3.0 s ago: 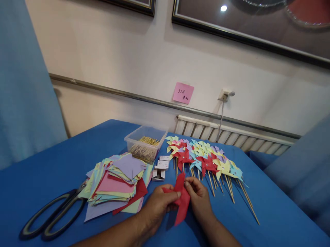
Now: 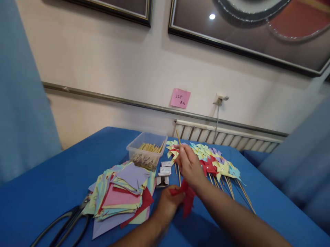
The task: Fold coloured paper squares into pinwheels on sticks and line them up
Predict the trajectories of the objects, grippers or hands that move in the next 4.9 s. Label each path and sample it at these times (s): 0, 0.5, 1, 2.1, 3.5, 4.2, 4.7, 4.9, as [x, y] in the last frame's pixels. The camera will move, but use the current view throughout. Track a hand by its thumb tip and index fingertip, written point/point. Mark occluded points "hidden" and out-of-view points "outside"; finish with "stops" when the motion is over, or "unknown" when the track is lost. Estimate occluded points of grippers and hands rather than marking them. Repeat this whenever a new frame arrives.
red paper pinwheel: [188, 194] [182, 181] [182, 182] [183, 183] [184, 185] stops
wooden stick: [181, 148] [192, 207] [193, 211] [200, 195] [199, 216] stops
left hand: [190, 193]/[183, 195] [184, 184]/[181, 188] [184, 185]/[182, 188] [183, 184]/[180, 186] [188, 187]/[183, 188] stops
right hand: [180, 147]/[174, 148] [188, 189]/[182, 205] [186, 193]/[183, 201] [200, 195]/[198, 199] [189, 191]/[188, 198] stops

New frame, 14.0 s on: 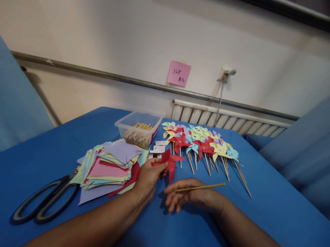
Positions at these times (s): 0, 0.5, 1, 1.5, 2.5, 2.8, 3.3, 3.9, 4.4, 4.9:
wooden stick: [199, 188] [199, 197] [186, 191] [185, 192] stops
right hand: [179, 202]/[166, 194] [183, 177]/[175, 170] [176, 169]/[177, 175] [176, 170]/[176, 177] [177, 169]/[177, 176] [177, 169]/[177, 176] [176, 171]/[177, 177] stops

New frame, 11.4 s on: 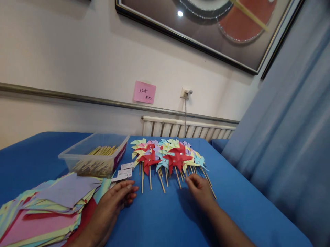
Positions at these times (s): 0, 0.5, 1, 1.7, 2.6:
red paper pinwheel: [179, 156] [198, 161] [198, 162] [209, 164] [207, 164]
wooden stick: [188, 176] [206, 175] [206, 177] [217, 178] [214, 179]
left hand: [134, 186]/[134, 182] [137, 187]/[136, 184] [138, 188]/[137, 185] stops
right hand: [186, 179]/[187, 186] [207, 177]/[208, 184] [206, 179]/[207, 184] [217, 178]/[218, 184] [217, 181]/[217, 185]

